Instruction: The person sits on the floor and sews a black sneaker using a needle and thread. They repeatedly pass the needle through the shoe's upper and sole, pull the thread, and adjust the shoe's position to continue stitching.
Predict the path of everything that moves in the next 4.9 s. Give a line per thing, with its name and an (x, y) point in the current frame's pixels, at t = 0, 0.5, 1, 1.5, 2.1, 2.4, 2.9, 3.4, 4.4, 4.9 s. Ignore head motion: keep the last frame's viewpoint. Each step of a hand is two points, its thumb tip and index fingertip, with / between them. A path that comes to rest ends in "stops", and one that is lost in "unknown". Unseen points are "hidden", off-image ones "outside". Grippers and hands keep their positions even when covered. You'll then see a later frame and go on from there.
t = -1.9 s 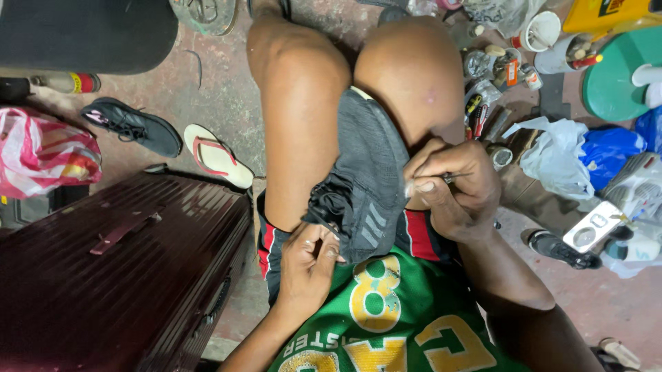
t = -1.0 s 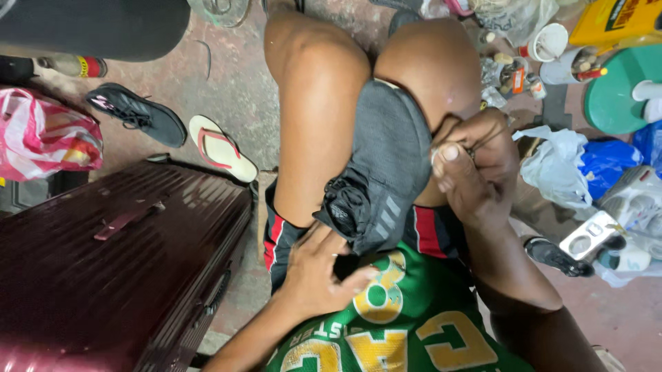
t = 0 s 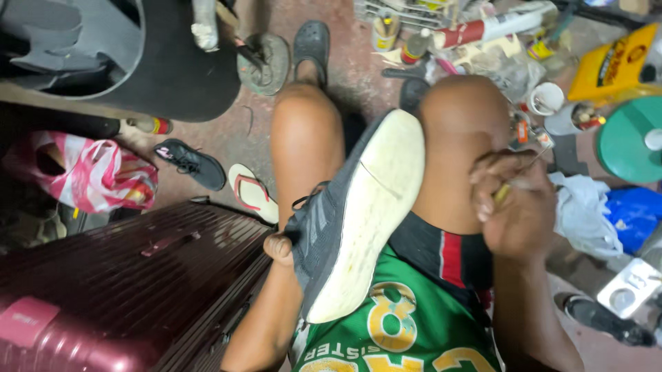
black sneaker with cream sole: (354, 215) (352, 219) (350, 225) (352, 220) (350, 219) (360, 202) (367, 196) (366, 195) (405, 183) (402, 184)
wooden-handled stitching awl: (507, 188) (434, 194) (416, 185) (392, 198) (405, 201) (416, 195) hidden hidden (484, 193) (489, 198)
black sewing thread: (381, 182) (369, 196) (372, 185) (365, 188) (385, 188) (402, 192) hidden hidden (298, 223) (312, 231)
left hand: (305, 232)/(338, 202) (294, 234)/(326, 195) (294, 234)/(327, 191) (293, 236)/(327, 187) (308, 274)/(347, 209) (356, 280)/(357, 213) (383, 258)/(377, 214) (382, 251)/(375, 221) (264, 239)/(247, 217) (331, 257)/(327, 247)
right hand: (526, 167)/(502, 172) (388, 211)/(404, 178) (387, 184)/(399, 167) (392, 197)/(376, 179) (429, 213)/(401, 187) (434, 202)/(415, 183) (443, 188)/(415, 173) (419, 174)/(407, 169) (460, 181)/(462, 178) (463, 185)/(469, 185)

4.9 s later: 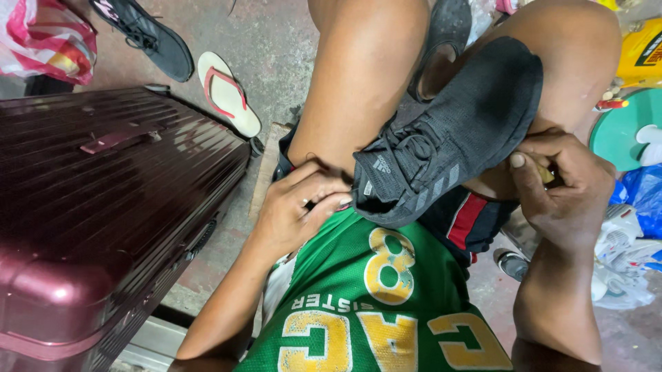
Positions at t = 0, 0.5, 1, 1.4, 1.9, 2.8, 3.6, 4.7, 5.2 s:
black sneaker with cream sole: (451, 134) (457, 143) (465, 150) (456, 146) (452, 151) (426, 156) (440, 163) (412, 154) (401, 157)
wooden-handled stitching awl: (544, 174) (558, 187) hidden hidden hidden hidden hidden hidden (501, 173)
black sewing thread: (326, 167) (312, 177) (342, 184) hidden hidden (318, 177) (320, 176) (310, 180) (326, 179)
left hand: (343, 202)/(341, 189) (363, 200)/(374, 194) (322, 172)/(318, 173) (366, 196)/(359, 169) (363, 200)/(372, 202) (412, 201)/(426, 163) (428, 199)/(451, 180) (393, 175)/(405, 157) (392, 172)/(402, 157)
right hand: (519, 151)/(525, 152) (526, 166)/(522, 161) (533, 182)/(525, 174) (530, 173)/(526, 167) (519, 180)/(518, 169) (523, 193)/(519, 182) (567, 208)/(553, 181) (521, 186)/(521, 176) (493, 179)/(524, 179)

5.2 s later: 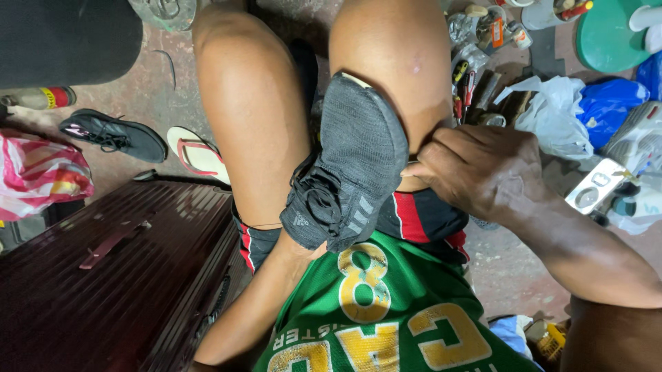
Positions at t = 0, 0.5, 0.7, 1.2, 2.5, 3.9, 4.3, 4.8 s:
black sneaker with cream sole: (346, 165) (342, 165) (343, 167) (319, 140) (319, 140) (319, 140) (328, 142) (347, 144)
wooden-handled stitching awl: (412, 162) (440, 155) (475, 149) (483, 167) (436, 187) (409, 163) (425, 159) (423, 177)
black sewing thread: (264, 224) (413, 159) (423, 153) (425, 162) (379, 183) hidden (370, 156) (378, 182)
left hand: (339, 185)/(346, 165) (340, 189)/(348, 171) (328, 216)/(335, 200) (372, 212)/(361, 190) (362, 189)/(370, 149) (369, 191)/(370, 184) (355, 189)/(346, 157) (370, 186)/(375, 144)
right hand: (408, 170)/(434, 161) (406, 171)/(469, 154) (439, 156)/(496, 154) (451, 174)/(501, 171) (384, 183)/(393, 179) (370, 184)/(383, 171) (384, 155)/(397, 152) (381, 181)/(386, 175)

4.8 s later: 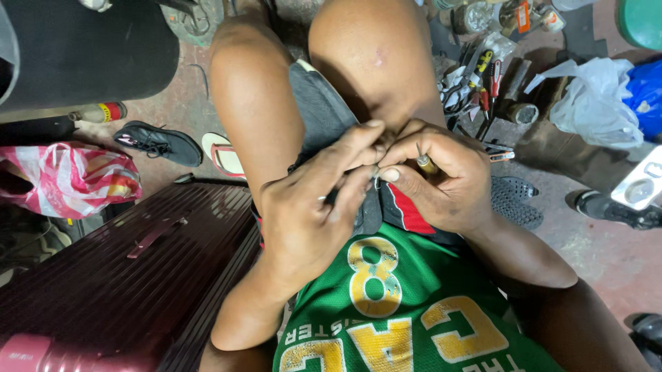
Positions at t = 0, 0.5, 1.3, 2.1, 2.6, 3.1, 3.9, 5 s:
black sneaker with cream sole: (326, 124) (326, 124) (326, 124) (326, 124) (326, 124) (326, 124) (319, 150) (327, 142)
wooden-handled stitching awl: (425, 162) (411, 139) (412, 162) (424, 151) (422, 154) (394, 103) (360, 162) (384, 168)
black sewing thread: (376, 167) hidden hidden (371, 166) (361, 144) (351, 120) (330, 159) (329, 161)
left hand: (367, 171)/(365, 127) (365, 188)/(403, 167) (366, 179)/(362, 165) (359, 170)/(334, 145) (365, 167)/(339, 130) (330, 160)/(346, 136) (312, 158)/(325, 104) (324, 173)/(312, 118)
right hand: (382, 168)/(387, 162) (406, 150)/(380, 146) (377, 180)/(382, 165) (393, 175)/(381, 137) (384, 171)/(390, 140) (361, 107)/(368, 103) (368, 166)/(374, 151) (365, 170)/(381, 132)

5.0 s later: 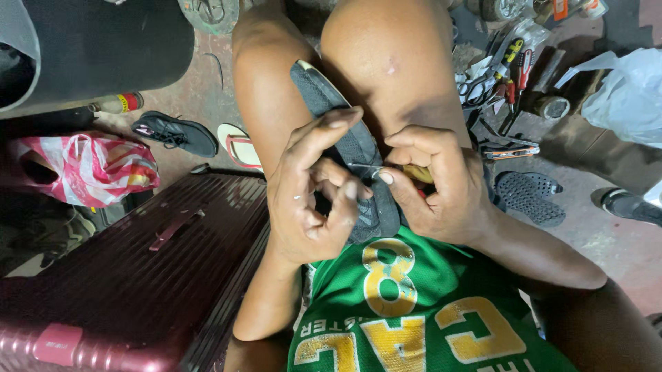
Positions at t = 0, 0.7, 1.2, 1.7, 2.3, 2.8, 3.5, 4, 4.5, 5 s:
black sneaker with cream sole: (355, 153) (361, 163) (334, 182) (338, 182) (320, 192) (319, 186) (320, 167) stops
wooden-handled stitching awl: (408, 172) (426, 182) (334, 166) (398, 170) (372, 168) (380, 184) (382, 191) (402, 201) (396, 171) (378, 172)
black sewing thread: (352, 165) hidden hidden (357, 183) (338, 186) (341, 186) (328, 190) (342, 194) hidden hidden
left hand: (347, 178)/(337, 124) (349, 178)/(341, 142) (317, 192)/(310, 155) (317, 191)/(323, 166) (319, 213)/(311, 175) (314, 216)/(310, 185) (305, 199)/(292, 171) (322, 201)/(316, 178) (331, 208)/(346, 183) (319, 193)/(304, 185)
right hand: (387, 173)/(405, 135) (409, 191)/(404, 143) (348, 166)/(337, 154) (367, 176)/(373, 161) (346, 171)/(351, 161) (343, 194)/(336, 172) (341, 224)/(340, 169) (357, 199)/(361, 190) (369, 186)/(356, 164) (350, 188)/(337, 176)

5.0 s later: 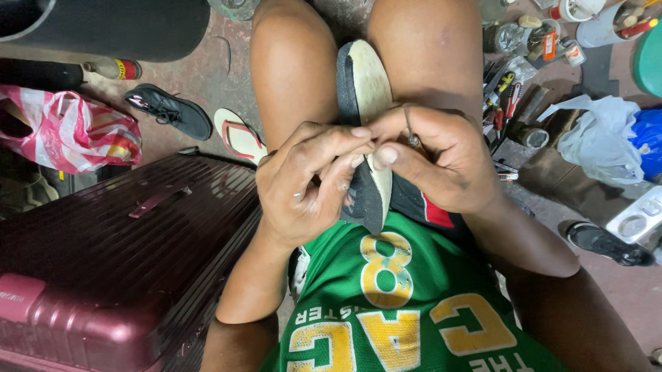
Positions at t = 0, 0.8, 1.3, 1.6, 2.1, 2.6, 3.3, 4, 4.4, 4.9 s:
black sneaker with cream sole: (364, 119) (364, 119) (364, 119) (364, 119) (367, 124) (365, 124) (361, 131) (353, 127) (352, 125) (346, 130)
wooden-handled stitching awl: (414, 139) (429, 147) (423, 164) (424, 131) (410, 142) (410, 138) (410, 120) (387, 142) (376, 143) (375, 151)
black sewing thread: hidden (377, 153) (374, 151) (370, 149) (363, 144) (364, 142) (363, 133) (350, 113) (351, 111) (341, 118)
left hand: (358, 150)/(353, 132) (346, 167)/(348, 137) (367, 157)/(364, 125) (363, 168)/(397, 133) (344, 149)/(351, 125) (347, 151)/(345, 131) (340, 144)/(328, 117) (339, 134)/(316, 120) (337, 131)/(319, 122) (315, 137)/(316, 123)
right hand: (385, 152)/(372, 141) (386, 150)/(394, 146) (384, 161)/(392, 148) (406, 146)/(385, 130) (376, 157)/(375, 150) (368, 150)/(365, 138) (373, 127)/(379, 121) (391, 141)/(394, 136) (372, 145)/(357, 119) (374, 149)/(355, 125)

